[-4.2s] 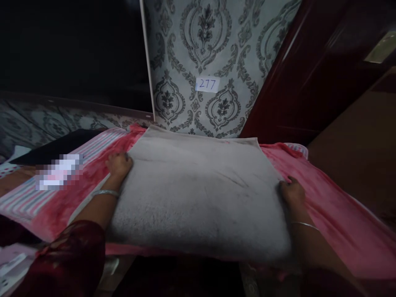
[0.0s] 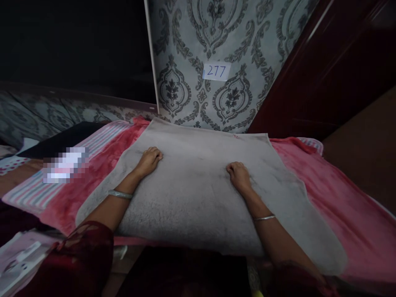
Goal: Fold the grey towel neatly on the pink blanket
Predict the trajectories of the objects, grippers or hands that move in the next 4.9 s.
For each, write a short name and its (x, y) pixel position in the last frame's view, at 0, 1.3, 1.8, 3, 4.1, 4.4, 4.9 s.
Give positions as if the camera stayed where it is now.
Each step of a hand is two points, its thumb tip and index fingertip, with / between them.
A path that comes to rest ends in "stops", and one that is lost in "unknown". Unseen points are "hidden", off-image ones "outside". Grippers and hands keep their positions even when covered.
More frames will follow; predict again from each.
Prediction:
grey towel: (203, 175) (205, 173) (203, 172) (196, 176) stops
left hand: (161, 157)/(161, 160) (157, 154)/(158, 156) (158, 155)/(160, 157) (140, 158)/(144, 159) (121, 154)/(125, 151) (142, 157)/(142, 153) (147, 157)/(149, 159)
right hand: (228, 169)/(226, 171) (231, 166)/(228, 168) (229, 167)/(226, 171) (198, 167)/(197, 170) stops

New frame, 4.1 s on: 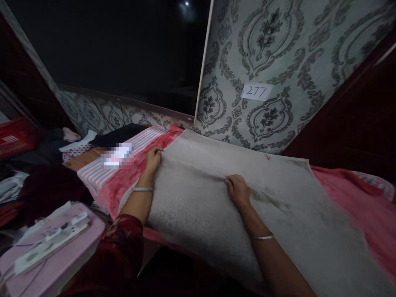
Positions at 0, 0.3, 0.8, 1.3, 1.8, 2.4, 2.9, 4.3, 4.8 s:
grey towel: (222, 186) (221, 186) (221, 186) (226, 187) (226, 186) (232, 191) (231, 188) (229, 188) (227, 185)
left hand: (160, 152)/(163, 151) (176, 159)/(176, 155) (180, 159)/(182, 161) (179, 154)/(177, 157) (181, 155)/(177, 158) (236, 183)/(237, 178) (237, 180)/(235, 182) stops
right hand: (227, 179)/(224, 181) (226, 179)/(224, 181) (228, 178)/(225, 180) (228, 177)/(225, 179) (226, 177)/(224, 179) (267, 183)/(261, 180) (301, 206)/(295, 198) (302, 203)/(295, 203) (338, 218)/(327, 208)

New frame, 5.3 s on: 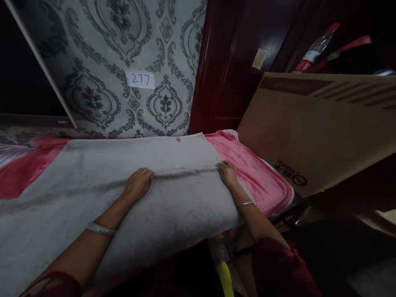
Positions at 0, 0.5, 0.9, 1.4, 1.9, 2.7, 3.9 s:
grey towel: (148, 186) (148, 186) (148, 186) (149, 185) (147, 186) (153, 188) (159, 192)
left hand: (151, 176)/(154, 179) (151, 176)/(154, 179) (151, 176)/(154, 179) (151, 175)/(154, 178) (152, 176)/(155, 179) (139, 186)/(139, 187) (21, 219)/(34, 205)
right hand: (220, 168)/(215, 166) (228, 167)/(225, 162) (228, 167)/(225, 160) (228, 165)/(225, 164) (212, 169)/(211, 166) (215, 171)/(214, 171) unknown

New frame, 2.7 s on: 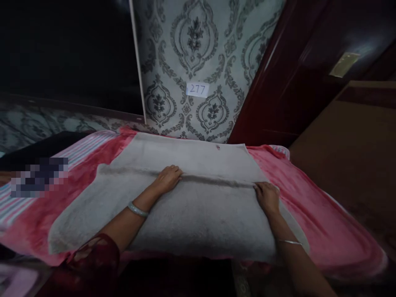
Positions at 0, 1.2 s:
left hand: (179, 178)/(179, 178) (109, 176)/(115, 170)

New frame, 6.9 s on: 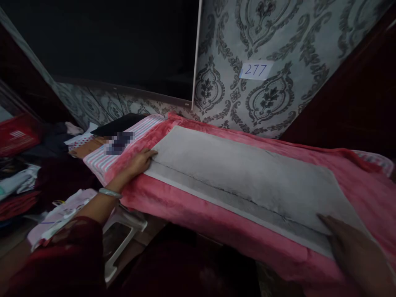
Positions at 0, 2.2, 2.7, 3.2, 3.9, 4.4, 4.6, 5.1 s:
grey towel: (232, 175) (225, 171) (219, 165) (235, 172) stops

